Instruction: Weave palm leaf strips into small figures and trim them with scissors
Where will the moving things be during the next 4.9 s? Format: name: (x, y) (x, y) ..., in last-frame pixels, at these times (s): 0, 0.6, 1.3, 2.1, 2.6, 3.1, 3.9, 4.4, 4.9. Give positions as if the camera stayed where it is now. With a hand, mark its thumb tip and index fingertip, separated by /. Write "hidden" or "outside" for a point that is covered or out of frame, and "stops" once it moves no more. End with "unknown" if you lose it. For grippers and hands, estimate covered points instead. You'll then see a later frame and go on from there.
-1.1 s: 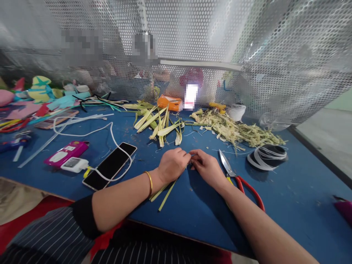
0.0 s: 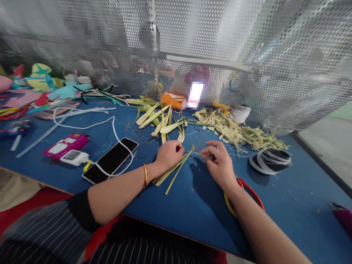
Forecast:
bundle of green palm leaf strips: (175, 169) (173, 173) (173, 179) (171, 184) (172, 184) (172, 181) (172, 180) (170, 177) (168, 181)
left hand: (182, 150)/(182, 153) (187, 149)/(188, 152) (188, 154)/(187, 156) (193, 163)/(192, 166) (193, 158)/(192, 159) (193, 156)/(190, 158) (192, 158)/(191, 156) (191, 161)/(193, 161) (191, 157)/(191, 158)
right hand: (203, 154)/(200, 156) (193, 158)/(194, 162) (194, 160)/(195, 165) (197, 153)/(194, 150) (192, 161)/(191, 162) (195, 158)/(193, 159) (195, 158)/(194, 162) (196, 160)/(190, 155) (194, 160)/(191, 155)

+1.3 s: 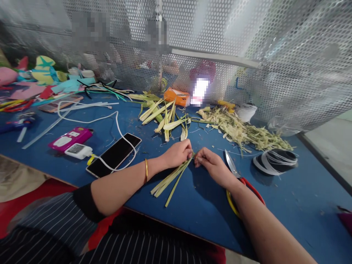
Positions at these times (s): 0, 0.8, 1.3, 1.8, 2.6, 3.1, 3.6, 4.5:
left hand: (191, 151)/(190, 153) (196, 161)/(195, 163) (196, 155)/(195, 156) (196, 154)/(193, 155) (195, 156)/(193, 154) (194, 159)/(196, 159) (194, 155)/(194, 156) (193, 151)/(195, 153)
right hand: (197, 157)/(198, 162) (201, 151)/(197, 147) (194, 159)/(193, 159) (198, 156)/(196, 157) (198, 156)/(197, 160) (199, 157)/(193, 152) (197, 158)/(193, 152) (200, 153)/(201, 157)

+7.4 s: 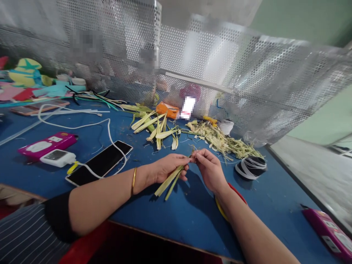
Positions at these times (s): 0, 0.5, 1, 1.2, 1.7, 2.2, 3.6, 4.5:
bundle of green palm leaf strips: (174, 176) (165, 169) (163, 157) (164, 151) (163, 147) (164, 146) (160, 155) (174, 168)
scissors with red and yellow handles: (228, 191) (228, 191) (228, 191) (223, 188) (229, 196) (194, 196) (201, 178) (202, 185)
left hand: (196, 160)/(192, 164) (190, 151)/(185, 155) (185, 148)/(180, 150) (182, 145)/(177, 149) (179, 143)/(174, 149) (177, 142)/(173, 149) (183, 146)/(176, 148) (194, 144)/(195, 154)
right hand: (197, 154)/(197, 158) (189, 159)/(192, 162) (218, 170)/(220, 166) (227, 197)/(226, 185) (228, 204)/(227, 189) (219, 193)/(185, 183) (206, 183)/(201, 173) (208, 139)/(204, 142)

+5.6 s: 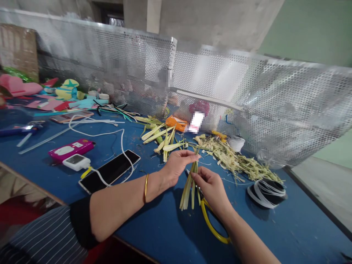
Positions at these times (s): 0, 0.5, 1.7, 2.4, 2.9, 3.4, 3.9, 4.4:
bundle of green palm leaf strips: (192, 180) (192, 184) (195, 183) (200, 153) (205, 151) (205, 156) (193, 164) (201, 165)
left hand: (203, 156)/(198, 158) (202, 156)/(195, 159) (194, 149)/(193, 158) (195, 169)/(199, 173) (208, 177)/(205, 180) (203, 165)/(202, 174) (196, 159)/(196, 165) (206, 166)/(204, 174)
right hand: (191, 172)/(197, 181) (190, 172)/(192, 180) (197, 166)/(199, 178) (197, 171)/(198, 167) (205, 165)/(208, 170) (207, 165)/(206, 168) (192, 181)/(191, 187) (206, 162)/(208, 169)

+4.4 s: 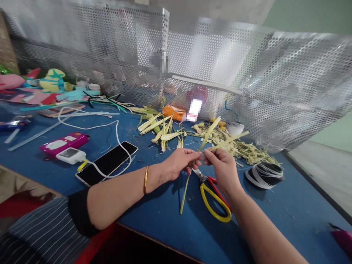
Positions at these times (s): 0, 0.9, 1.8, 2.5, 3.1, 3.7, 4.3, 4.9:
bundle of green palm leaf strips: (199, 153) (198, 156) (197, 157) (200, 147) (194, 146) (190, 150) (204, 175) (187, 157)
left hand: (204, 153)/(202, 161) (200, 165)/(203, 169) (198, 168)/(200, 173) (197, 155)/(211, 148) (198, 148)/(201, 147) (195, 146)/(196, 147) (213, 180)/(209, 184) (193, 152)/(195, 154)
right hand: (204, 149)/(206, 156) (201, 156)/(197, 148) (198, 157)/(199, 163) (210, 153)/(208, 144) (207, 150)/(206, 157) (191, 168)/(194, 178) (200, 155)/(200, 161) (186, 176)/(185, 180)

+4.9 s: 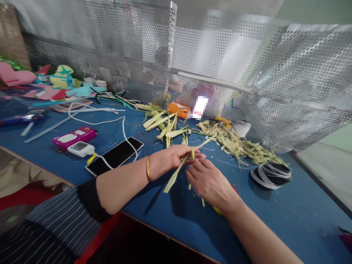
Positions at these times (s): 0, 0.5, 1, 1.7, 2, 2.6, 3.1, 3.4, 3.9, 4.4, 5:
bundle of green palm leaf strips: (191, 153) (190, 152) (195, 156) (198, 151) (193, 146) (205, 158) (208, 157) (211, 156) (204, 149) (209, 148) (208, 149)
right hand: (191, 172)/(190, 176) (188, 174)/(185, 175) (194, 167)/(190, 170) (205, 155)/(209, 159) (200, 162)/(197, 155) (212, 150)/(213, 158) (214, 147)/(218, 159) (215, 146)/(220, 159) (212, 151)/(210, 150) (215, 151)/(214, 155) (217, 149)/(219, 161)

